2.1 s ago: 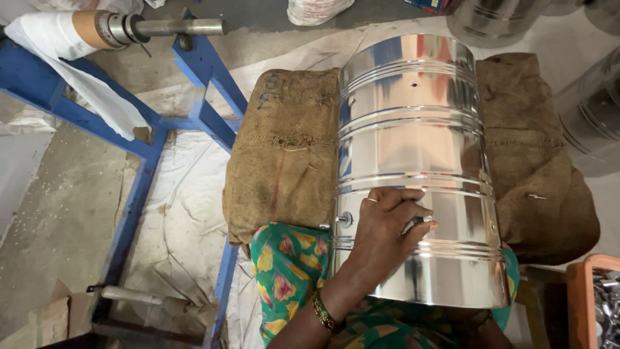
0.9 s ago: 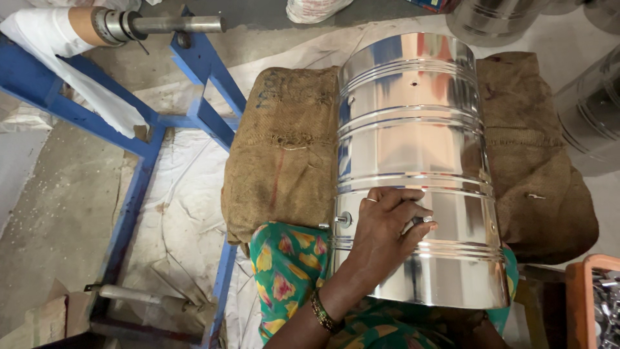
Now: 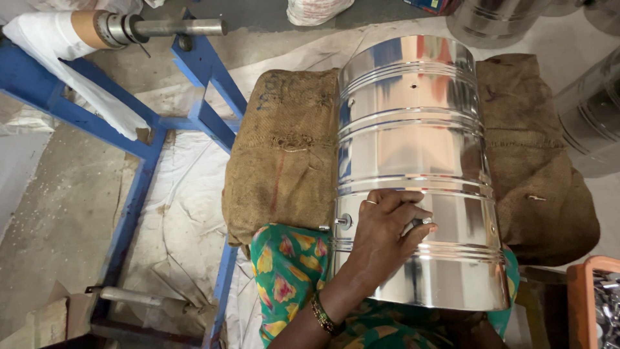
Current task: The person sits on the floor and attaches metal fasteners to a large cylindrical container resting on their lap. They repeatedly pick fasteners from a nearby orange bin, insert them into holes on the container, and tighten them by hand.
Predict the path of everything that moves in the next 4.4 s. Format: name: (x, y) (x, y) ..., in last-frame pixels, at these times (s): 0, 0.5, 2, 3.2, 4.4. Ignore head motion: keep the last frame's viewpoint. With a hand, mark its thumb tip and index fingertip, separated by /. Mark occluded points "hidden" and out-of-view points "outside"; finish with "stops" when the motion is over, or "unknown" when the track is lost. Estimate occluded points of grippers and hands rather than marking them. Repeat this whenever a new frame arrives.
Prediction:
large shiny steel drum: (415, 167) (417, 169) (415, 169) (393, 170) (449, 163)
metal bolt with washer: (425, 221) (427, 223) (425, 223) (337, 225) (372, 223)
left hand: (432, 231)/(423, 219) (434, 232)/(426, 219) (431, 233)/(423, 222) (343, 222)/(339, 217) (453, 273)/(441, 214)
right hand: (425, 267)/(426, 261) (425, 267)/(426, 262) (426, 265)/(427, 261) (478, 286)/(487, 264) (503, 307)/(523, 258)

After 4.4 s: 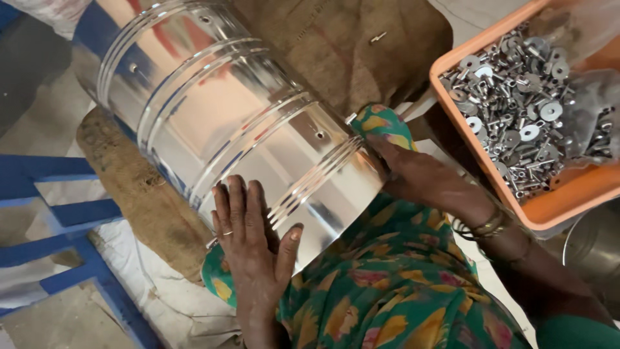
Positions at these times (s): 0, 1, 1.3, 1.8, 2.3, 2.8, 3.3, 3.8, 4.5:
large shiny steel drum: (228, 121) (225, 113) (229, 117) (229, 116) (224, 116) (224, 120) (225, 123) (224, 122) (205, 130)
metal bolt with washer: hidden hidden hidden hidden hidden hidden (505, 78) (512, 72) (412, 108)
left hand: (299, 225)/(251, 183) (300, 216)/(255, 196) (301, 214)/(257, 195) (299, 214)/(257, 195) (297, 211)/(254, 193) (296, 210)/(255, 192) (296, 211)/(253, 193) (295, 210)/(253, 193) (290, 209)/(247, 187)
right hand: (383, 188)/(370, 133) (503, 87)/(506, 86) (503, 123)/(508, 113) (524, 66)/(519, 78) (504, 70)/(505, 75) (503, 76)/(502, 70) (513, 74)/(512, 67) (512, 74)/(515, 64) (421, 100)/(412, 91)

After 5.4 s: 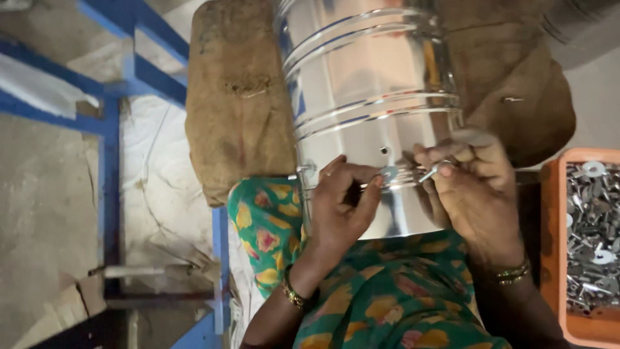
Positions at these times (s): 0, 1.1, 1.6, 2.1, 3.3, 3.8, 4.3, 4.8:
large shiny steel drum: (373, 87) (360, 93) (354, 94) (363, 93) (403, 84) stops
metal bolt with washer: (434, 170) (399, 164) (405, 147) (396, 149) stops
left hand: (381, 179)/(375, 175) (372, 180)/(371, 167) (358, 177)/(359, 157) (364, 178)/(366, 161) (412, 155)/(405, 142) (409, 154)/(402, 141) stops
right hand: (446, 164)/(452, 140) (410, 167)/(410, 150) (410, 149)/(418, 135) (430, 166)/(406, 133) outside (611, 218)/(612, 214) (586, 212)/(586, 207) (582, 209)/(587, 205)

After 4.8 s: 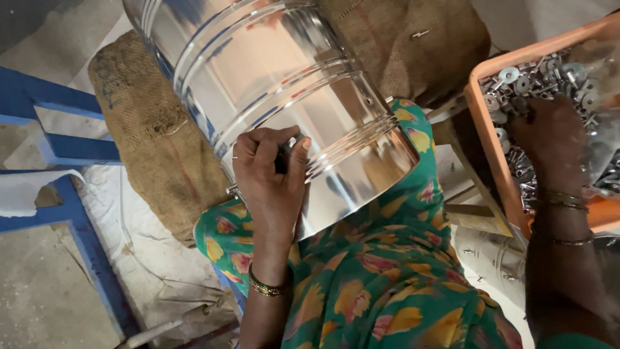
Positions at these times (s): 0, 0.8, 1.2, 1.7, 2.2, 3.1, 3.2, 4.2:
large shiny steel drum: (269, 76) (274, 65) (273, 68) (271, 72) (271, 76) (231, 88) (227, 90) (224, 95)
metal bolt with washer: (292, 142) (291, 140) (290, 142) (290, 143) (292, 144) (277, 148) (276, 150) (275, 157)
left hand: (308, 141)/(295, 133) (309, 139)/(296, 129) (307, 141)/(295, 131) (307, 142)/(294, 132) (308, 145)/(296, 133) (290, 150)/(275, 142) (289, 152)/(273, 144) (289, 158)/(273, 151)
right hand: (518, 119)/(521, 113) (587, 109)/(588, 99) (522, 128)/(514, 121) (518, 123)/(523, 126) (549, 123)/(545, 121) unknown

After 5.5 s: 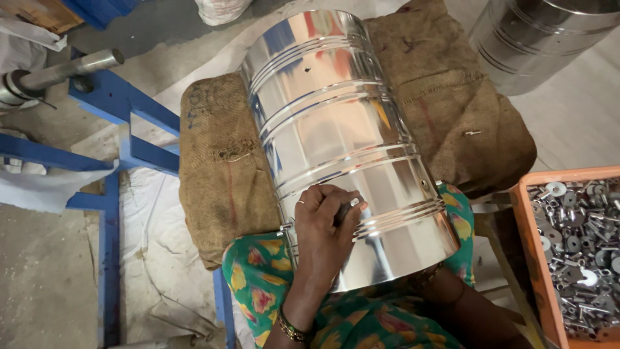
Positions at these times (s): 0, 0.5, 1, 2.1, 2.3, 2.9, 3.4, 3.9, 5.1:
large shiny steel drum: (337, 143) (331, 145) (323, 149) (325, 145) (324, 144) (322, 146) (321, 147) (319, 146) (313, 152)
metal bolt with washer: (354, 203) (351, 203) (347, 205) (349, 204) (349, 203) (348, 205) (348, 206) (347, 204) (308, 222)
left hand: (360, 207)/(355, 199) (361, 207)/(353, 198) (358, 208)/(349, 199) (360, 208)/(349, 198) (359, 207)/(350, 198) (359, 209)/(348, 203) (358, 211)/(346, 204) (358, 209)/(345, 201) (319, 224)/(307, 214)

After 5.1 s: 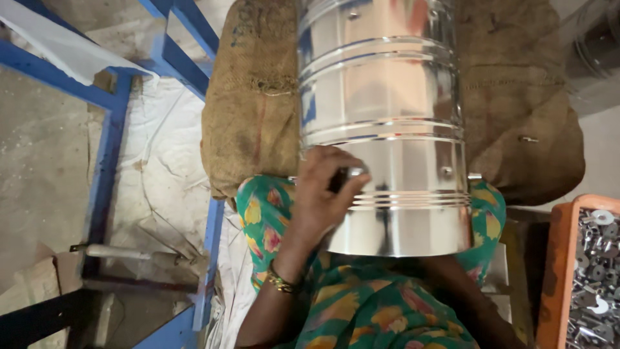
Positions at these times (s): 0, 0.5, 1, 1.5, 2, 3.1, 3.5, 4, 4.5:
large shiny steel drum: (381, 99) (347, 106) (382, 113) (383, 107) (427, 105) (410, 104) (414, 103) (396, 112) (387, 112)
metal bolt with washer: (355, 173) (289, 180) (314, 176) (321, 174) (329, 172) stops
metal bolt with washer: hidden hidden hidden hidden hidden hidden (577, 208) (421, 198) (411, 208)
left hand: (365, 177)/(354, 164) (303, 183)/(283, 159) (330, 179)/(311, 152) (401, 221)/(389, 165) (425, 222)/(415, 170) (428, 224)/(424, 177) (430, 220)/(428, 175) (415, 212)/(414, 187) (406, 214)/(404, 198)

